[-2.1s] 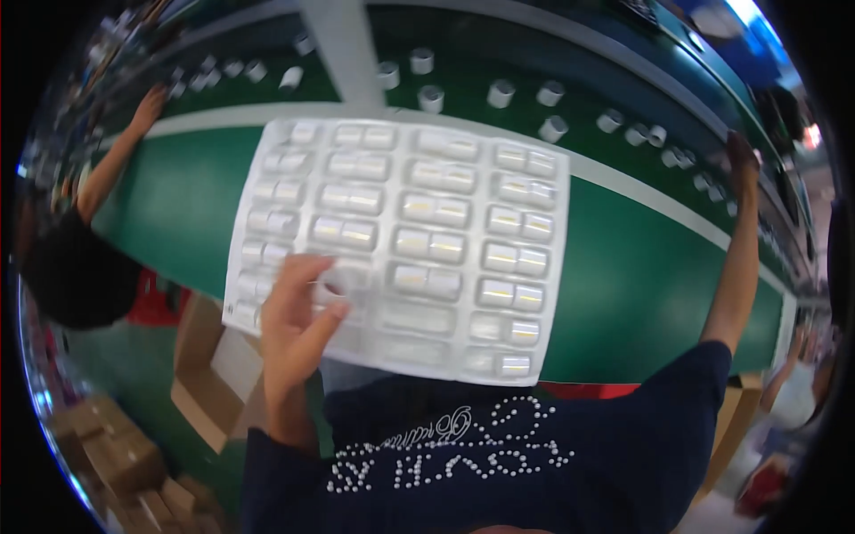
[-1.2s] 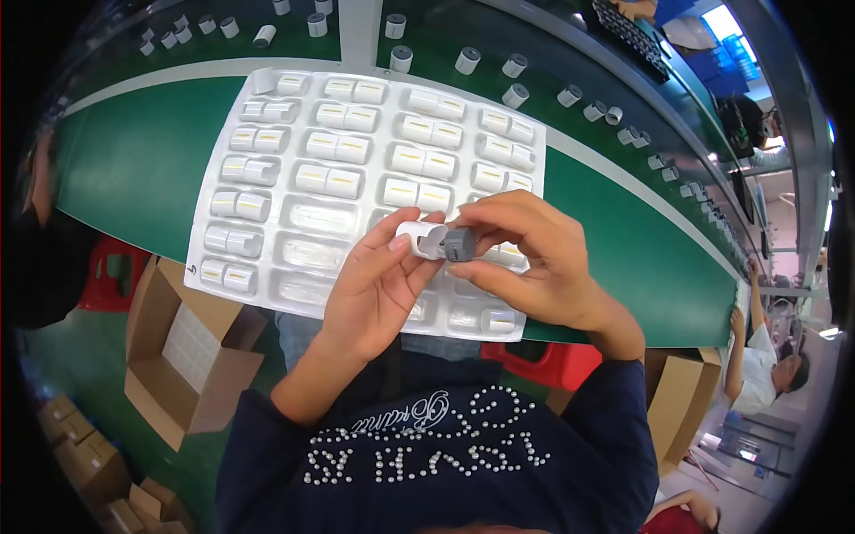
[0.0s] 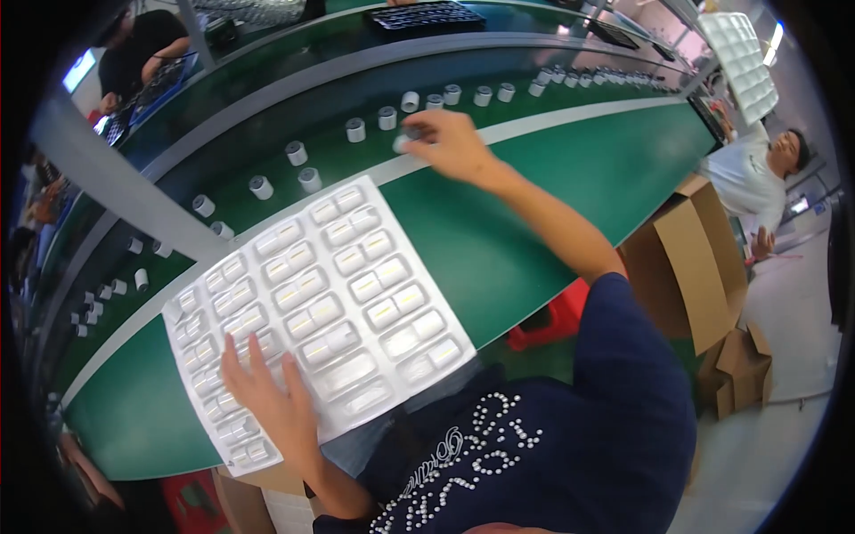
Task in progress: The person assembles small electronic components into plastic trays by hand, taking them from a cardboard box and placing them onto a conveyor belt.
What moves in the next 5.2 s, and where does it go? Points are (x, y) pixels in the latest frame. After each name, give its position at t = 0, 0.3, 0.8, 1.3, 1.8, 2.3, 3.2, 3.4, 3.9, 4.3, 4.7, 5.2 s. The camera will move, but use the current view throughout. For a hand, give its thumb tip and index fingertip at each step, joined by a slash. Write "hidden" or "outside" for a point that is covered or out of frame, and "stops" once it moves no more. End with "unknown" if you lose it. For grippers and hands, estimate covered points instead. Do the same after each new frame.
white cylindrical sleeve: (405, 142) (401, 140) (343, 171) stops
white cylinder with gray core: (410, 101) (410, 101) (410, 101) (410, 101) (375, 113) (363, 113) (339, 122) stops
left hand: (282, 365)/(250, 342) (279, 366)/(252, 346) (287, 362)/(262, 344) stops
right hand: (404, 152)/(404, 128) (417, 139)/(422, 119) (428, 98)/(426, 85) (418, 99)/(405, 84) (400, 112)/(394, 92) (374, 126)/(368, 109) (357, 267)/(343, 256) (374, 267)/(360, 259) (372, 274)/(362, 270) (373, 275)/(363, 271) (375, 271)/(365, 267) (379, 265)/(375, 261)

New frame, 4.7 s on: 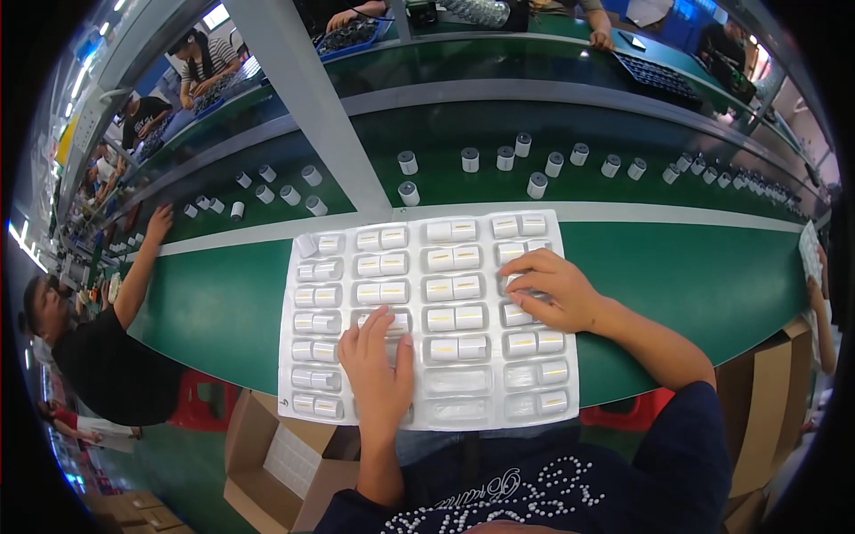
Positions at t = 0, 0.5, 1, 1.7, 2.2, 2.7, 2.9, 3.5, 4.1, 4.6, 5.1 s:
left hand: (404, 345)/(389, 321) (412, 341)/(391, 317) (416, 342)/(402, 318) (426, 346)/(416, 324) (420, 343)/(405, 319) (417, 347)/(401, 326) (425, 346)/(411, 326) (432, 349)/(417, 327) (408, 353)/(416, 333) (409, 358)/(420, 334) (412, 361)/(423, 344)
right hand: (521, 301)/(514, 294) (529, 298)/(526, 292) (527, 293)/(524, 288) (528, 292)/(524, 287) (529, 290)/(525, 285) (534, 286)/(530, 280) (535, 283)/(530, 279) (529, 294)/(525, 289) stops

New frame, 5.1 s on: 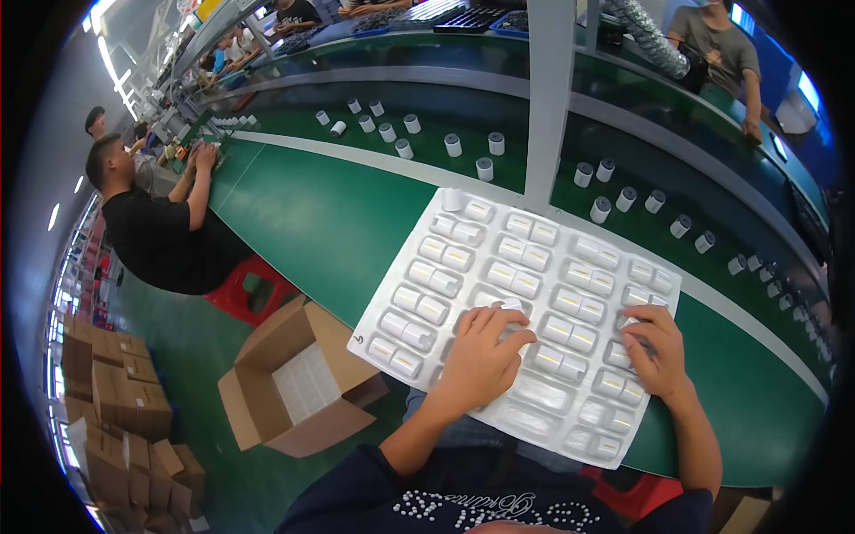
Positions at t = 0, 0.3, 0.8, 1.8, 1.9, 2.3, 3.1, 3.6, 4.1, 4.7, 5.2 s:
white cylindrical sleeve: (512, 307) (512, 306) (511, 306) (509, 305) (509, 308) (513, 304) (479, 333) (483, 334) (478, 307) (547, 350) (575, 352)
gray electronic insert: hidden hidden hidden hidden hidden hidden hidden hidden hidden (698, 266) (610, 359)
left hand: (510, 351)/(530, 340) (509, 352)/(525, 345) (507, 353)/(522, 347) (499, 351)/(516, 348) (503, 352)/(519, 349) (507, 348)/(522, 342) (475, 327)/(481, 314) (503, 333)/(501, 321) (483, 315)/(478, 284) (530, 342)/(549, 311) (559, 354)/(578, 326)
right hand: (631, 340)/(631, 333) (629, 341)/(629, 335) (627, 342)/(627, 334) (624, 344)/(625, 337) (627, 345)/(627, 338) (629, 341)/(629, 332) (639, 337)/(642, 315) (758, 251)/(752, 229) (743, 241)/(743, 228) (716, 260)/(698, 241) (621, 371)/(620, 332)

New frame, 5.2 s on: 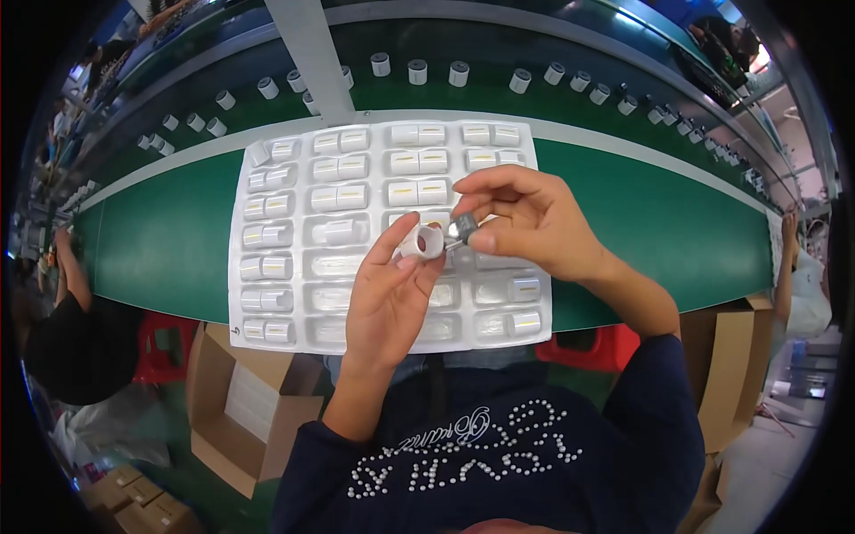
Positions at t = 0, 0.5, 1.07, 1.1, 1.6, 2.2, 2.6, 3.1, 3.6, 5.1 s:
white cylindrical sleeve: (423, 242) (427, 250) (390, 248) (401, 247) (488, 128) (563, 35) (489, 26) stops
gray electronic insert: (461, 230) (454, 238) (403, 253) (413, 251) hidden hidden hidden hidden hidden hidden
white cylindrical sleeve: (339, 231) (339, 231) hidden hidden hidden hidden (336, 211) (354, 235) (398, 230) (421, 219)
gray electronic insert: hidden hidden hidden hidden hidden hidden hidden hidden (540, 102) (418, 225)
left hand: (404, 253)/(416, 214) (405, 256)/(406, 220) (384, 264)/(386, 220) (386, 259)/(387, 215) (413, 268)/(414, 233) (355, 237)/(352, 208) (342, 235)/(338, 213) (305, 236)/(331, 214) (368, 221)/(403, 212) (434, 231)/(427, 192)
right hand: (481, 238)/(459, 196) (467, 261)/(455, 220) (432, 283)/(423, 253) (435, 285)/(426, 256) (425, 309)/(423, 294) (523, 34)/(526, 16) (573, 59)/(575, 45) (585, 62)/(582, 61) (560, 87)/(522, 82) (441, 240)/(423, 200)

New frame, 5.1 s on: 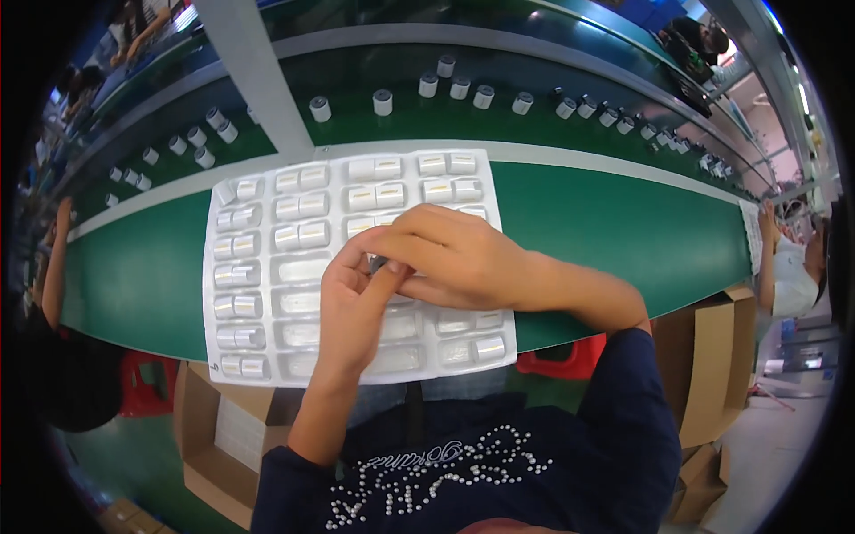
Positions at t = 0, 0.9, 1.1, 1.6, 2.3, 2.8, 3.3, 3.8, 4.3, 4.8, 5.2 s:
white cylindrical sleeve: (375, 263) (496, 55) stops
white cylindrical sleeve: (287, 238) (290, 228) (341, 206) (418, 196) (416, 195) (410, 189) (514, 60) stops
gray electronic insert: hidden hidden hidden (491, 160) (446, 197) (405, 208) hidden hidden hidden hidden hidden
white cylindrical sleeve: (314, 234) (314, 234) (314, 234) (314, 234) (314, 234) (314, 234) (312, 226) (309, 217) (388, 164) (406, 170) (415, 165)
gray electronic insert: hidden hidden hidden hidden hidden hidden hidden hidden (464, 117) (422, 184) (428, 197)
left hand: (394, 266)/(385, 226) (289, 246)/(285, 225) (308, 216)/(325, 199) (383, 205)/(399, 181) (402, 203)/(410, 182) (421, 218)/(421, 192) (333, 242)/(332, 219) (320, 233)/(307, 219) (365, 180)/(380, 154) (393, 189)/(402, 158) (422, 202)/(410, 158)
right hand: (402, 275)/(379, 238) (546, 105)/(539, 96) (543, 78)/(536, 68) (499, 170)/(479, 115) (460, 221)/(445, 177) (431, 227)/(419, 193) (526, 79)/(520, 63) (550, 87)/(543, 76) (481, 118)/(461, 90) (438, 208)/(422, 164) (443, 212)/(426, 170)

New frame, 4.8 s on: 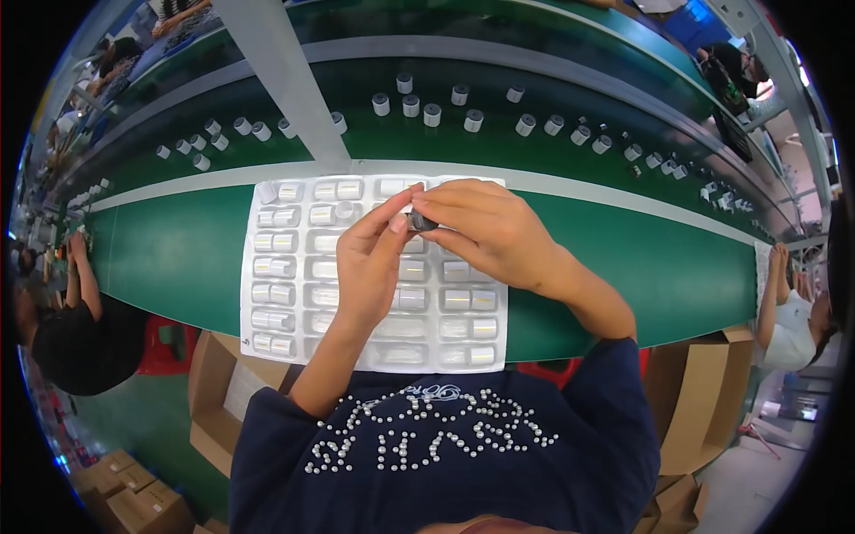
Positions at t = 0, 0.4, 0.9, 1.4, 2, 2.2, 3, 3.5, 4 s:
white cylindrical sleeve: (407, 218) (415, 216) (510, 126) (555, 87) (533, 97) stops
gray electronic insert: (423, 219) (431, 225) (513, 129) (551, 86) hidden hidden hidden hidden hidden
white cylindrical sleeve: (346, 212) (346, 212) (346, 212) (351, 212) (343, 206) (350, 198) (399, 215) (407, 222) (548, 103)
gray electronic insert: hidden hidden hidden hidden hidden (579, 78) (425, 216) hidden hidden
left hand: (401, 218)/(410, 190) (425, 228)/(418, 188) (434, 247)/(423, 194) (347, 229)/(343, 208) (341, 214)/(337, 206) (335, 201)/(341, 179) (389, 223)/(383, 199) (430, 222)/(410, 169) (338, 238)/(341, 211)
right hand: (436, 238)/(424, 204) (442, 239)/(428, 206) (425, 247)/(405, 219) (537, 103)/(540, 87) (566, 118)/(557, 106) (578, 90)/(574, 79) (438, 236)/(437, 182) (430, 253)/(411, 210) (548, 103)/(547, 76)

